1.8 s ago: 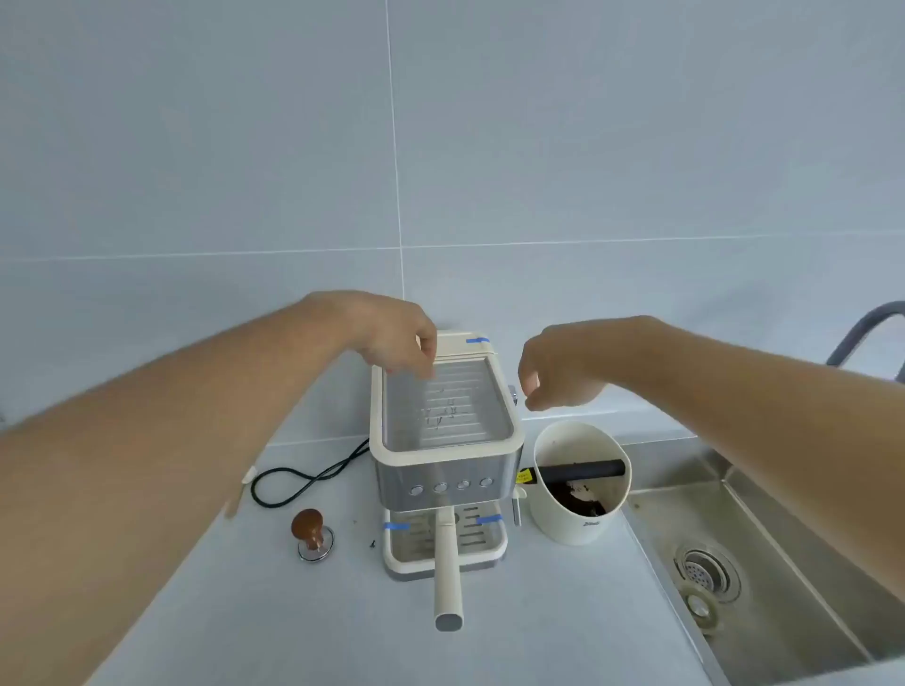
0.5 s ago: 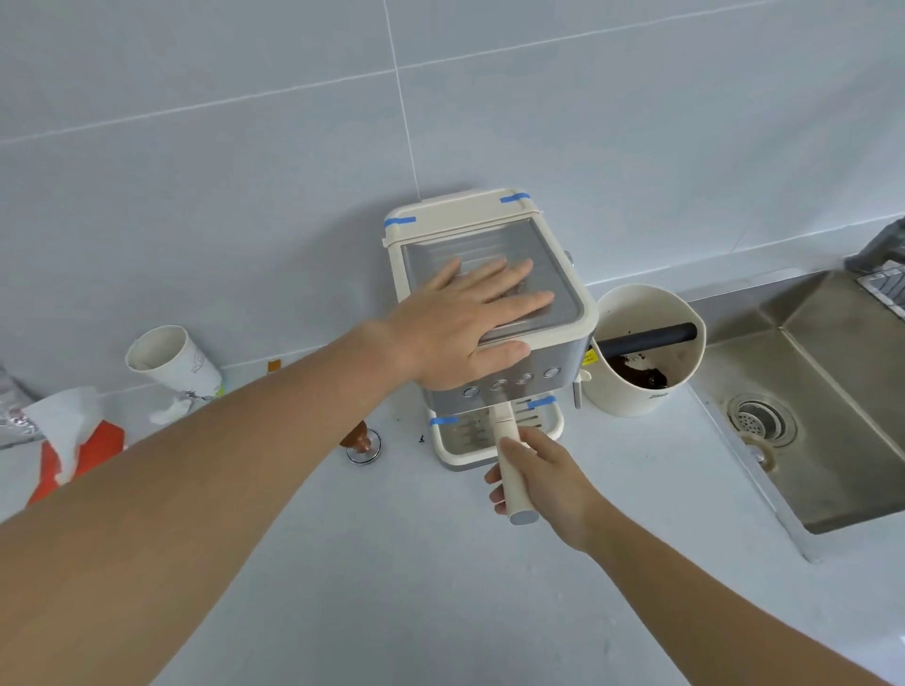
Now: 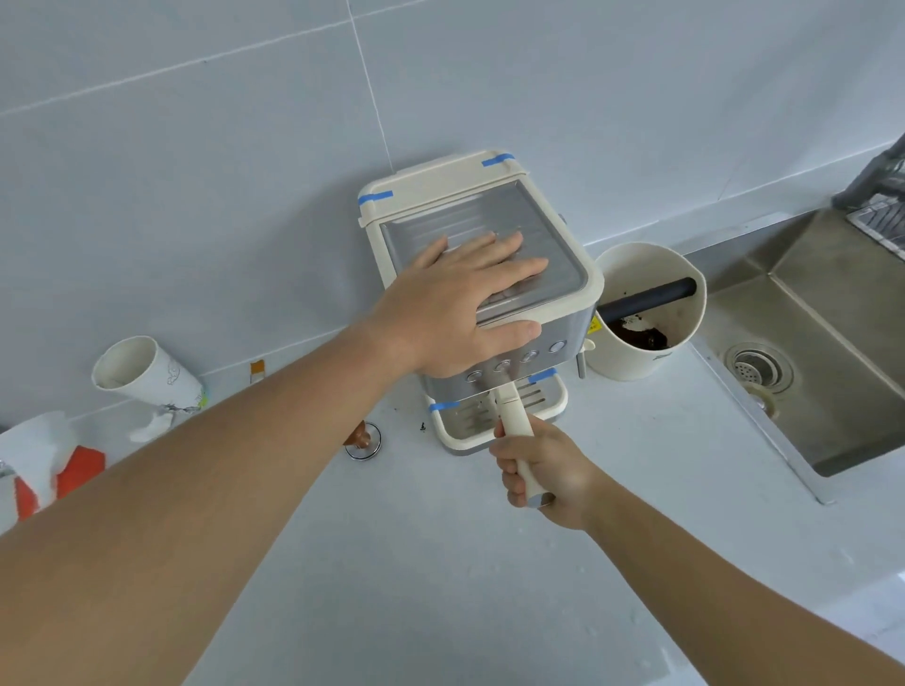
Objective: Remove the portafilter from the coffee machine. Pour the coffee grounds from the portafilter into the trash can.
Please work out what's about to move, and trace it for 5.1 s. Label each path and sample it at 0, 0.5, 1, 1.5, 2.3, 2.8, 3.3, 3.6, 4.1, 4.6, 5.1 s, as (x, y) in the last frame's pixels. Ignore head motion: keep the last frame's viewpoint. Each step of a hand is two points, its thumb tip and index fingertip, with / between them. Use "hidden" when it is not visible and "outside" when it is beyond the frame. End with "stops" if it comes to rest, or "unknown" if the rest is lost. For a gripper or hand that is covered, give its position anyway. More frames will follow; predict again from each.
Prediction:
portafilter with cream handle: (513, 417) (455, 420) (436, 417) (478, 445) (671, 500) (781, 392) (748, 300) (719, 294) (690, 296) stops
left hand: (533, 322)/(542, 258) (534, 319)/(542, 254) (530, 310)/(542, 257) (528, 312)/(540, 254) (537, 308)/(519, 245) (571, 253)/(528, 228) (554, 246)/(520, 216) stops
right hand: (494, 456)/(499, 442) (421, 445)/(431, 434) (405, 411)/(416, 410) (435, 476)/(448, 471) (641, 557)/(649, 541) (758, 451)/(705, 423) (712, 348)/(686, 328) (690, 344)/(683, 327) (690, 351)/(687, 342) (689, 345)/(684, 330) (692, 347)/(690, 337)

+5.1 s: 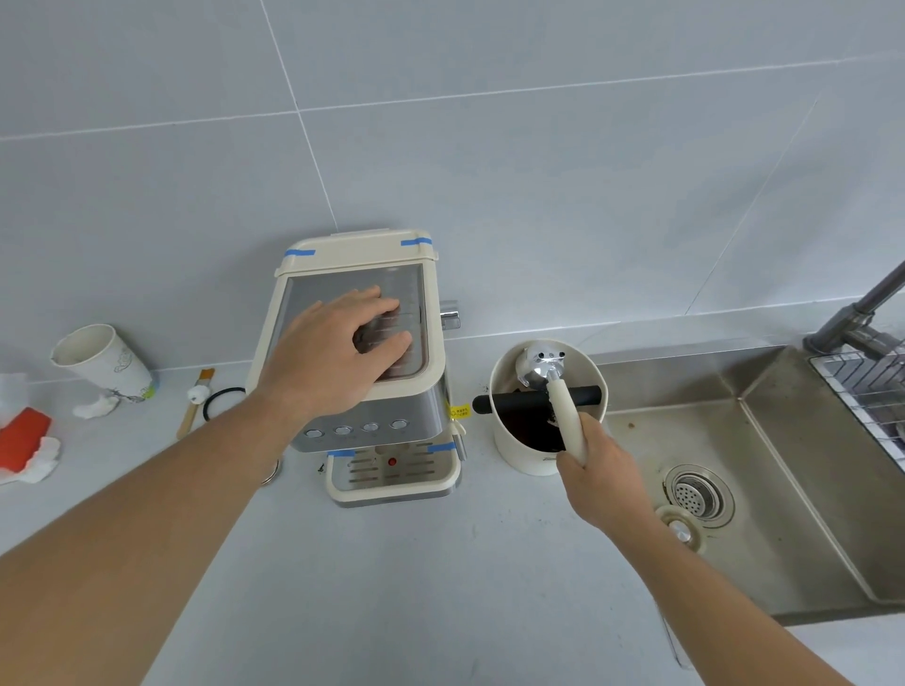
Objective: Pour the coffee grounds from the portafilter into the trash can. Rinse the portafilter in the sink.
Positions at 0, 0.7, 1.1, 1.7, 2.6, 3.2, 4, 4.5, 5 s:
portafilter with cream handle: (563, 406) (578, 416) (576, 426) (632, 454) outside outside outside outside outside
left hand: (404, 332)/(398, 298) (402, 333)/(395, 299) (401, 333)/(396, 301) (416, 334)/(415, 309) (904, 408)/outside outside outside outside outside
right hand: (571, 456)/(571, 446) (570, 442)/(568, 437) (570, 458)/(544, 433) (622, 487)/(590, 454) outside/(891, 472) outside outside outside outside

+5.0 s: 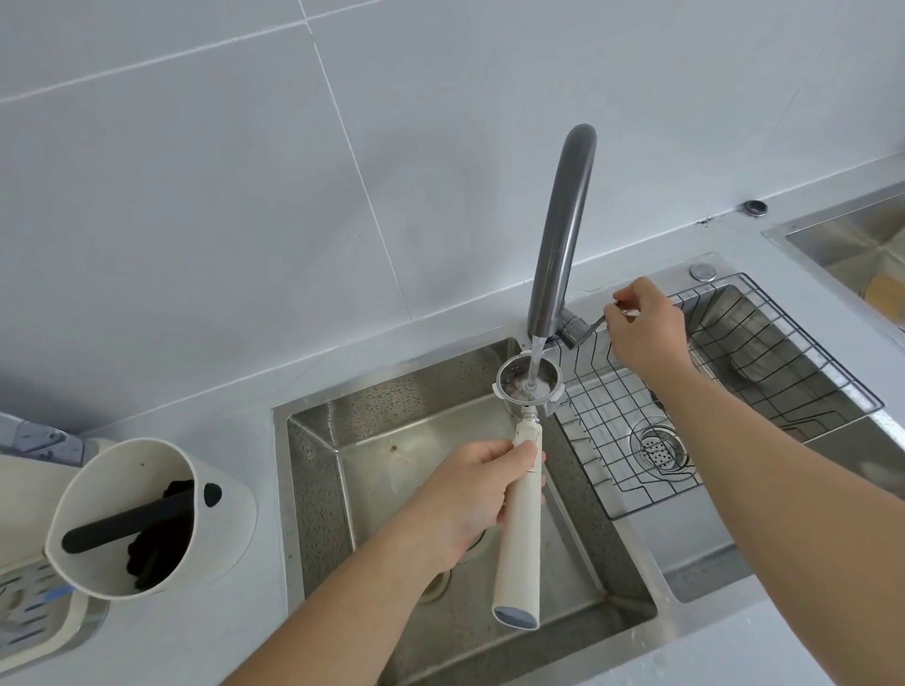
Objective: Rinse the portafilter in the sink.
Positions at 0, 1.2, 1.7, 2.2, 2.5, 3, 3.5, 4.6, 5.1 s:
portafilter with cream handle: (525, 481) (510, 480) (484, 483) (511, 477) (524, 466) (521, 477) (495, 489) (516, 458) (508, 481)
left hand: (535, 444)/(552, 462) (529, 441)/(544, 472) (504, 455)/(495, 479) (521, 453)/(532, 474) (527, 443)/(544, 459) (534, 441)/(545, 463) (516, 460)/(525, 479) (522, 418)/(541, 437) (522, 454)/(531, 469)

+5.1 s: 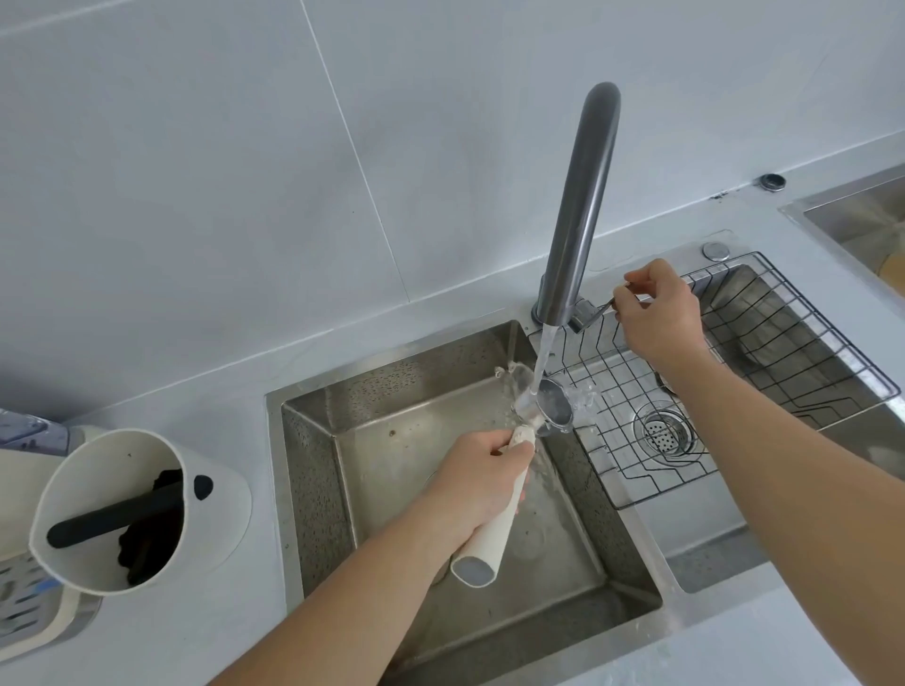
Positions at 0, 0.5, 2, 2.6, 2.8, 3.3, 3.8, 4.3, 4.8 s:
portafilter with cream handle: (512, 474) (495, 468) (522, 452) (485, 510) (481, 513) (449, 511) (393, 492) (366, 477) (373, 488)
left hand: (527, 446)/(536, 461) (517, 450)/(528, 449) (527, 420)/(538, 428) (493, 483)/(506, 485) (489, 489)/(501, 496) (460, 485)/(471, 481) (418, 485)/(421, 441) (383, 483)/(389, 437) (384, 492)/(394, 452)
right hand: (623, 284)/(626, 281) (622, 285)/(626, 280) (630, 291)/(633, 288) (627, 285)/(631, 279) (608, 272)/(615, 263) (610, 274)/(620, 270) (617, 287)/(622, 260) (611, 294)/(626, 259) (603, 309)/(615, 269)

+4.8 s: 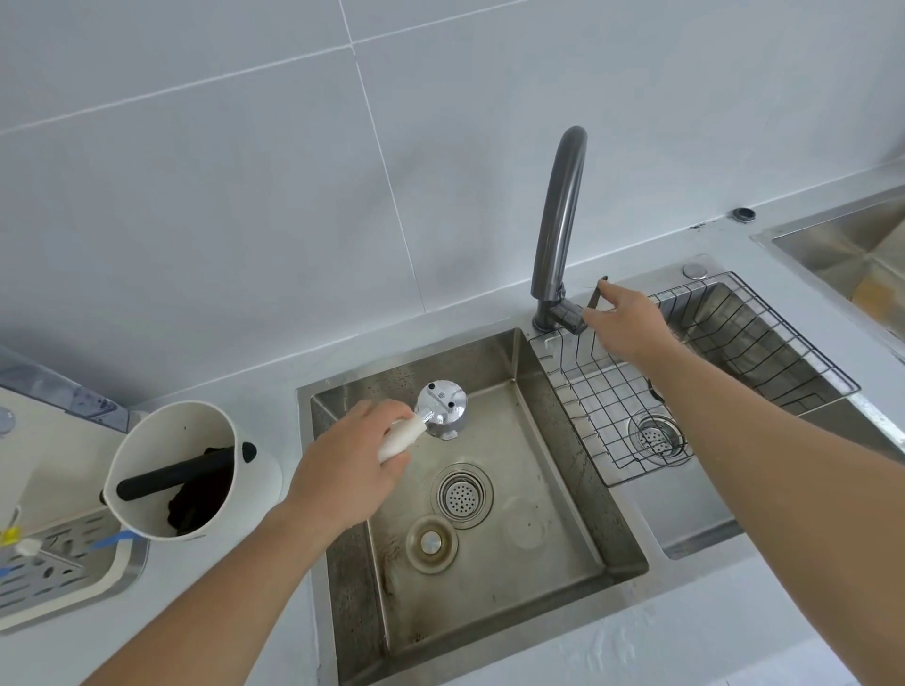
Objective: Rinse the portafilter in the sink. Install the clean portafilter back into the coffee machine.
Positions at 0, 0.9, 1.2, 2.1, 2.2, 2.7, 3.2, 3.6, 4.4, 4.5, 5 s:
portafilter with cream handle: (396, 443) (413, 474) (386, 500) outside outside outside outside outside outside outside outside
left hand: (405, 447)/(414, 414) (412, 452)/(426, 447) (385, 477)/(398, 468) outside/(74, 683) outside outside outside outside outside stops
right hand: (590, 308)/(601, 277) (418, 491)/(418, 505) (377, 553)/(387, 529) outside outside outside outside outside outside outside outside

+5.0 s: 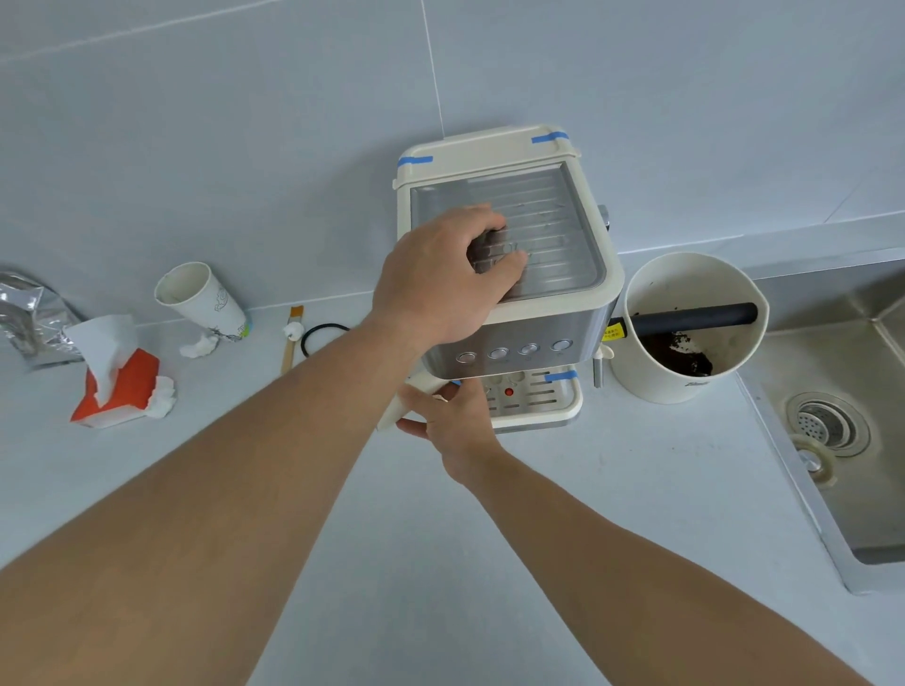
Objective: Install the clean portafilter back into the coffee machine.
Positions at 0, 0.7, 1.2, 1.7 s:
portafilter with cream handle: (421, 385) (485, 404) (510, 404) (507, 406)
left hand: (520, 247)/(506, 219) (523, 257)/(526, 226) stops
right hand: (397, 390)/(421, 371) (457, 429)/(457, 408) (487, 444)/(484, 401) (497, 438)/(490, 418)

